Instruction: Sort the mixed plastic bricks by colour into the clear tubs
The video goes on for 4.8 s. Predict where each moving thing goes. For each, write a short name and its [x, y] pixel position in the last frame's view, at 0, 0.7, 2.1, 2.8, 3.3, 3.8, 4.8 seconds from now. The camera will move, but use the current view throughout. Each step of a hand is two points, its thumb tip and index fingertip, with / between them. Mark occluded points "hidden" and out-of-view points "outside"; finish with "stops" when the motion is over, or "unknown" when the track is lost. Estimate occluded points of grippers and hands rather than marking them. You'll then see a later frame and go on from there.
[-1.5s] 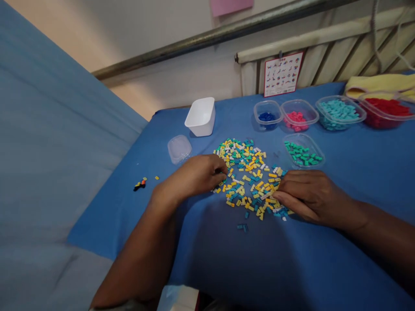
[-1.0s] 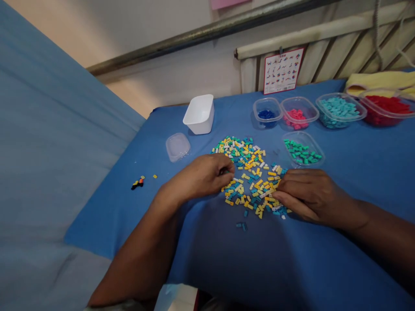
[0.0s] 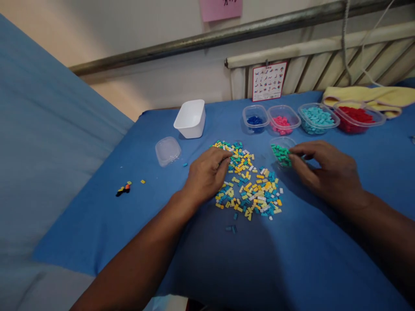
left hand: [230, 161]/[235, 158] [223, 181]/[229, 181] [224, 186]/[227, 188] [231, 187]/[234, 188] [217, 162]/[222, 163] [212, 165]/[216, 165] [258, 151]/[260, 152]
right hand: [291, 159]/[288, 156] [295, 155]/[293, 150] [286, 177]/[279, 173] [275, 190]/[269, 186] [274, 193]/[268, 190] [273, 197]/[267, 196] [270, 198]/[265, 198]

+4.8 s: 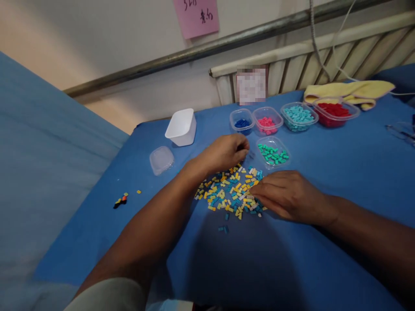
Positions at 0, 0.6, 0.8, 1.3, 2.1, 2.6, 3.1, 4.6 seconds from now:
left hand: [245, 153]/[246, 154] [227, 149]/[231, 148] [221, 161]/[227, 161] [225, 163]/[232, 164] [225, 169]/[229, 170] [228, 157]/[225, 153] [233, 162]/[229, 157] [212, 151]/[214, 149]

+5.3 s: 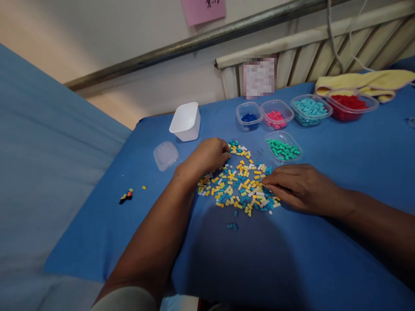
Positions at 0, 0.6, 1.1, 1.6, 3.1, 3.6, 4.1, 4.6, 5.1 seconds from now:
left hand: [228, 156]/[229, 157] [221, 150]/[226, 148] [224, 159]/[228, 157] [226, 157]/[231, 158] [274, 130]/[278, 130] [214, 155]/[219, 155] [219, 162]/[221, 162] [228, 157]/[231, 154] [257, 127]/[260, 129]

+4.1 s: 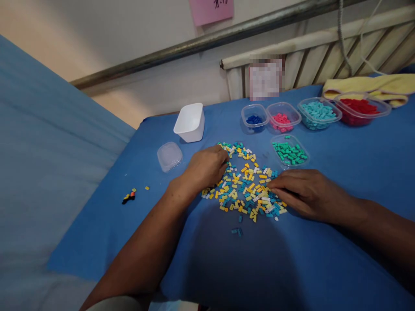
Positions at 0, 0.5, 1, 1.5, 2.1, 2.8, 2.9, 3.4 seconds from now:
left hand: [223, 165]/[225, 164] [233, 160]/[236, 157] [263, 130]/[267, 132] [233, 146]/[243, 146] [236, 152]/[242, 145] [279, 135]/[283, 132] [253, 137]/[257, 135] [202, 162]/[206, 162]

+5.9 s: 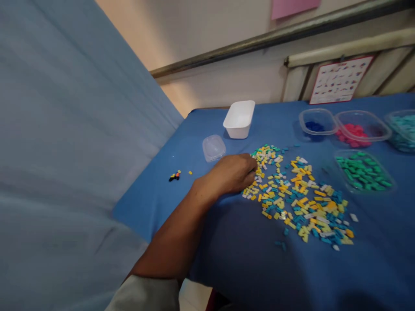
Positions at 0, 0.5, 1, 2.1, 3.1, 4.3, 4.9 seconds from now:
pile of mixed plastic bricks: [295, 195] [295, 195] [295, 195] [281, 173] [287, 182] [286, 189] [286, 189]
left hand: [252, 172]/[253, 175] [311, 199]/[305, 204] [333, 199]/[325, 188] [329, 240]/[330, 221] [279, 181]/[278, 169] [251, 143]/[254, 144] [252, 148]/[254, 147]

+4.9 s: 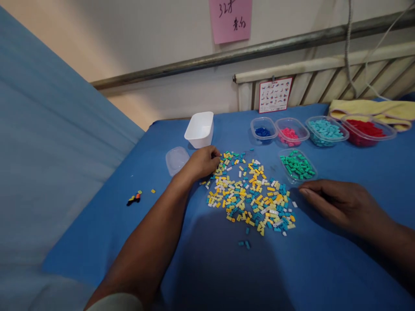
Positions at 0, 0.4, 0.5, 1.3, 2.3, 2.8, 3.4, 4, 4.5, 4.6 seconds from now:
left hand: [217, 160]/[219, 159] [210, 157]/[217, 156] [209, 158]/[214, 157] [213, 164]/[219, 163] [242, 165]/[246, 163] [291, 151]/[295, 149] [248, 142]/[253, 140] [226, 154]/[231, 153] unknown
right hand: [304, 195]/[297, 195] [303, 199]/[295, 197] [303, 199]/[295, 197] [303, 200]/[296, 198] [296, 199]/[291, 200] [296, 196]/[291, 198] [297, 197]/[291, 200] [296, 200]/[290, 202] stops

